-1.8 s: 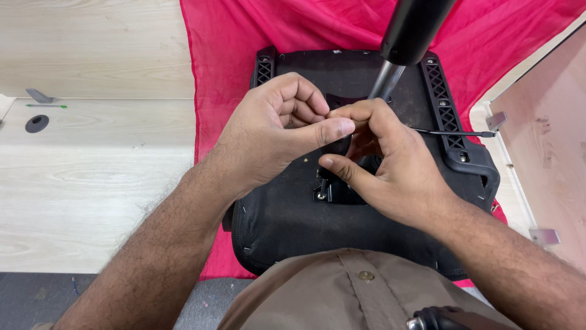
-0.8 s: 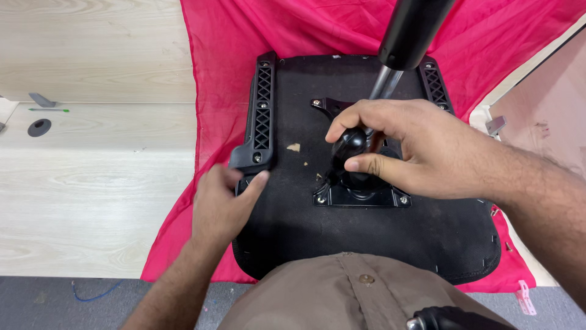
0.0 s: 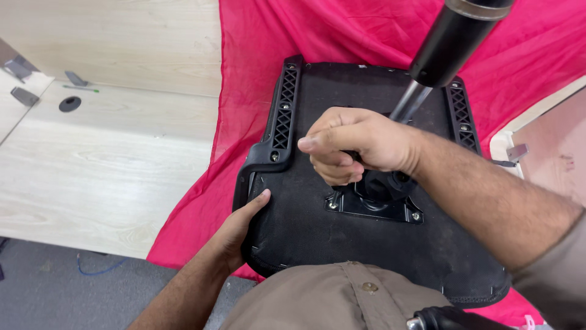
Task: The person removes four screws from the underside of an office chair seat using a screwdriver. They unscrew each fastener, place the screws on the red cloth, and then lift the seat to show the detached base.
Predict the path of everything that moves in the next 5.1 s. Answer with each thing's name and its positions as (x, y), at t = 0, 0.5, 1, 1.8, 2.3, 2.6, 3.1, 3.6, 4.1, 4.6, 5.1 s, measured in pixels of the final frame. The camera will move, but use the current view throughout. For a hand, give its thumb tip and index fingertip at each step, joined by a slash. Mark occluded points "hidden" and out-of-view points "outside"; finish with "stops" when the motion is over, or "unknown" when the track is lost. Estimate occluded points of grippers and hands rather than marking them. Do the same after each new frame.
black-handled screwdriver: (346, 163) (350, 155) (338, 164) (356, 153) (351, 162) (351, 158) (356, 159) (363, 148) (359, 150) (354, 147) (361, 155)
left hand: (267, 193)/(281, 209) (262, 192)/(273, 207) (267, 188)/(276, 203) (263, 191)/(274, 212) (266, 190)/(267, 208) (265, 192)/(273, 208) (285, 143)/(266, 148) (369, 144)/(374, 132) (376, 150)/(352, 135) (387, 162)/(356, 132) (392, 152)/(363, 133)
right hand: (303, 141)/(351, 162) (349, 104)/(361, 149) (327, 137)/(302, 145) (371, 94)/(357, 145) (366, 108)/(349, 145) (347, 116)/(349, 147) (349, 115)/(353, 150) (321, 163)/(326, 149) (344, 162)/(343, 141) (343, 180)/(350, 145) (346, 174)/(348, 141)

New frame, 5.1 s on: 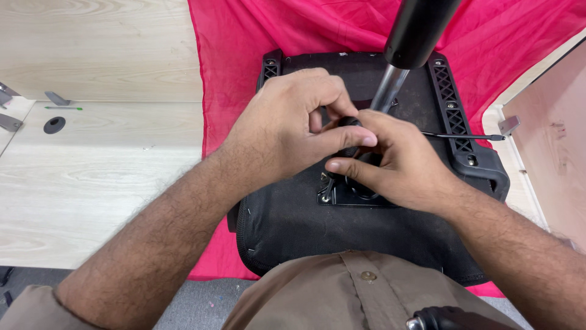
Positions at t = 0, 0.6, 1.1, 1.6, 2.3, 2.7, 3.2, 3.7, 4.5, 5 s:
black-handled screwdriver: (343, 147) (512, 147) (488, 162) (485, 172) (485, 178) (481, 170) (485, 171) (491, 170) (478, 163) (483, 167)
silver screw: (408, 201) (408, 201) (408, 201) (414, 209) (418, 212) (415, 211) stops
left hand: (372, 142)/(342, 125) (378, 148)/(359, 149) (421, 175)/(403, 173) (498, 182)/(536, 138) (523, 173)/(531, 152) (536, 170)/(548, 144) (540, 168)/(555, 146) (555, 175)/(547, 131) (567, 189)/(570, 130) (552, 196)/(520, 141)
right hand: (330, 167)/(330, 133) (518, 150)/(542, 119) (486, 166)/(503, 131) (489, 177)/(489, 128) (482, 183)/(482, 140) (477, 174)/(480, 127) (481, 170)/(481, 126) (485, 168)/(484, 123) (456, 187)/(457, 160) (465, 187)/(469, 140)

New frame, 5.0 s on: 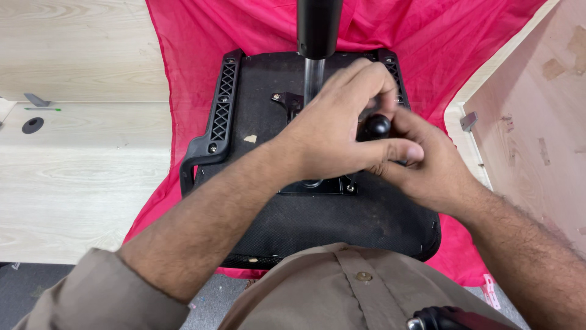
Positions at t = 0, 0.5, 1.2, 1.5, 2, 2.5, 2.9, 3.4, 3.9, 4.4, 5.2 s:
black-handled screwdriver: (371, 138) (374, 135) (375, 143) (374, 135) (376, 130) (380, 136) (373, 143) (372, 141) (379, 142) (375, 146) (358, 111)
left hand: (412, 156)/(385, 111) (418, 154)/(402, 108) (390, 134)/(417, 112) (410, 150)/(397, 102) (410, 138)/(390, 116) (412, 156)/(389, 120) (377, 131)/(407, 119) (401, 144)/(389, 99) (397, 146)/(380, 108) (402, 159)/(373, 116) (380, 88)/(367, 74)
right hand: (366, 159)/(370, 117) (366, 155)/(374, 111) (383, 151)/(384, 118) (368, 157)/(370, 116) (367, 153)/(371, 118) (357, 152)/(365, 120) (371, 149)/(377, 119) (375, 148)/(381, 109) (374, 154)/(375, 119) (371, 162)/(369, 128) (349, 197)/(357, 188)

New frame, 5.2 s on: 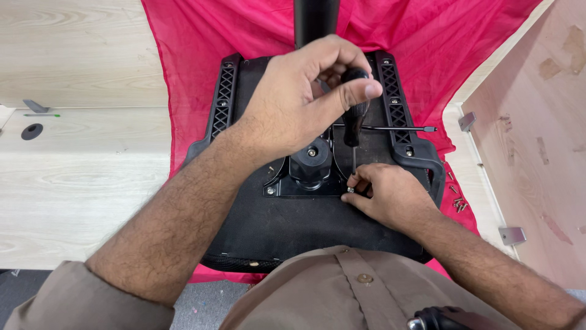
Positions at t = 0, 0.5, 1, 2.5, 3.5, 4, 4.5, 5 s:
black-handled screwdriver: (354, 116) (343, 122) (383, 146) (389, 155) (365, 147) (374, 149) (366, 144) (372, 149)
left hand: (376, 92)/(363, 78) (367, 94)/(352, 81) (413, 145)/(399, 124) (395, 154)/(421, 122) (393, 136)/(382, 119) (394, 161)/(352, 121) (388, 156)/(361, 122) (393, 153)/(396, 120)
right hand: (348, 200)/(356, 191) (355, 196)/(348, 184) (363, 184)/(379, 184) (362, 188)/(367, 165) (366, 157)/(365, 120) (369, 168)/(362, 133) (361, 164)/(362, 122) (372, 158)/(368, 122)

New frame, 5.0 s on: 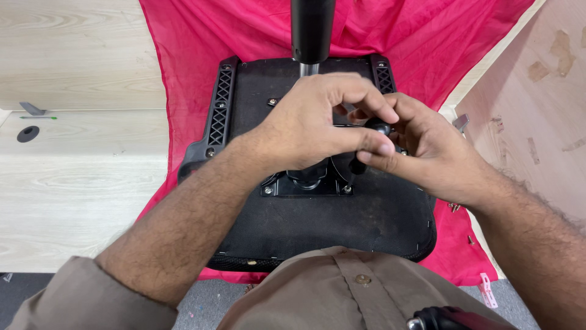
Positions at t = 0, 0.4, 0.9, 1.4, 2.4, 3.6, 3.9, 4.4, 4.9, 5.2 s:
black-handled screwdriver: (367, 147) (369, 149) (363, 146) (364, 143) (361, 140) (374, 142) (369, 140) (373, 140) (414, 120) (431, 116)
left hand: (388, 149)/(390, 118) (387, 133)/(403, 123) (392, 144)/(407, 127) (396, 132)/(405, 109) (405, 153)/(386, 109) (382, 143)/(402, 113) (398, 162)/(384, 114) (406, 164)/(391, 112) (351, 182)/(354, 168) (342, 202)/(346, 187)
right hand: (368, 156)/(363, 120) (381, 144)/(372, 121) (375, 152)/(368, 112) (368, 150)/(372, 107) (371, 150)/(372, 114) (379, 148)/(377, 112) (372, 157)/(380, 119) (364, 162)/(373, 125) (410, 130)/(419, 95) (429, 119)/(440, 84)

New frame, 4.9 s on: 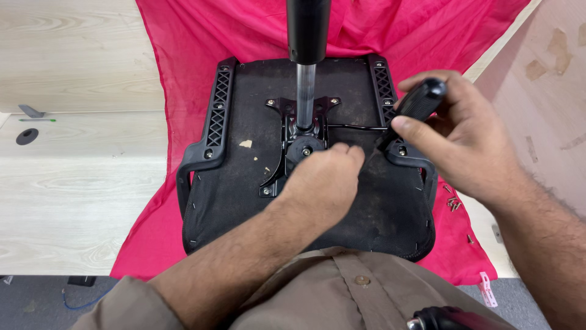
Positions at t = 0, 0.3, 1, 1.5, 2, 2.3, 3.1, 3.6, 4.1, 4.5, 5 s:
black-handled screwdriver: (404, 117) (420, 112) (419, 117) (396, 136) (390, 139) (387, 141) (369, 148) (360, 137) (366, 140) (366, 139) (368, 132)
left hand: (345, 181)/(347, 167) (338, 201)/(341, 186) (363, 197)/(336, 189) (325, 116)/(297, 132) (322, 104)/(299, 124) (330, 109)/(307, 127) (384, 109)/(410, 80) (383, 153)/(345, 119) (387, 152)/(357, 119) (391, 148)/(393, 109) (388, 133)/(381, 88)
right hand: (400, 127)/(408, 92) (418, 116)/(428, 81) (414, 123)/(423, 90) (394, 140)/(399, 107) (388, 145)/(393, 111) (385, 147)/(391, 112) (379, 164)/(372, 114) (353, 163)/(354, 133) (352, 167)/(360, 134) (357, 158)/(366, 118) (379, 142)/(377, 109)

